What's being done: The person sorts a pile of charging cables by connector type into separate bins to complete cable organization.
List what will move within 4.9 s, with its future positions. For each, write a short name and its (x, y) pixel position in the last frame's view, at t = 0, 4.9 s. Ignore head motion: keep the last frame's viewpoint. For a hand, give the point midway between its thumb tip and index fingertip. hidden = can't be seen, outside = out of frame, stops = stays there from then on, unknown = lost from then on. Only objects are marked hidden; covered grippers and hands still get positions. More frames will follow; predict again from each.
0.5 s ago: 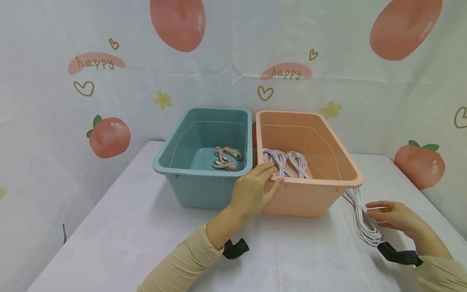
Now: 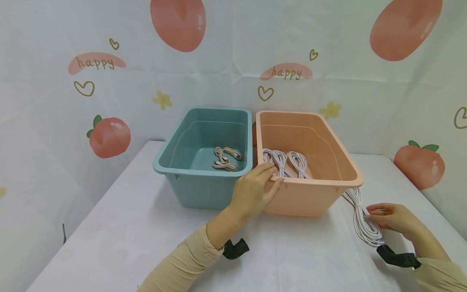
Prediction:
coiled white charging cable bundle: (361, 213) (348, 129)
right hand: (368, 214) (357, 130)

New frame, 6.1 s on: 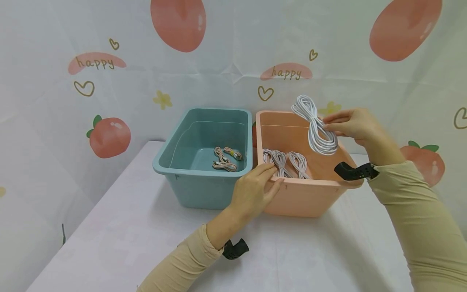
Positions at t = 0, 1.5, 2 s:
coiled white charging cable bundle: (315, 125) (300, 135) (289, 163)
right hand: (320, 122) (305, 133) unknown

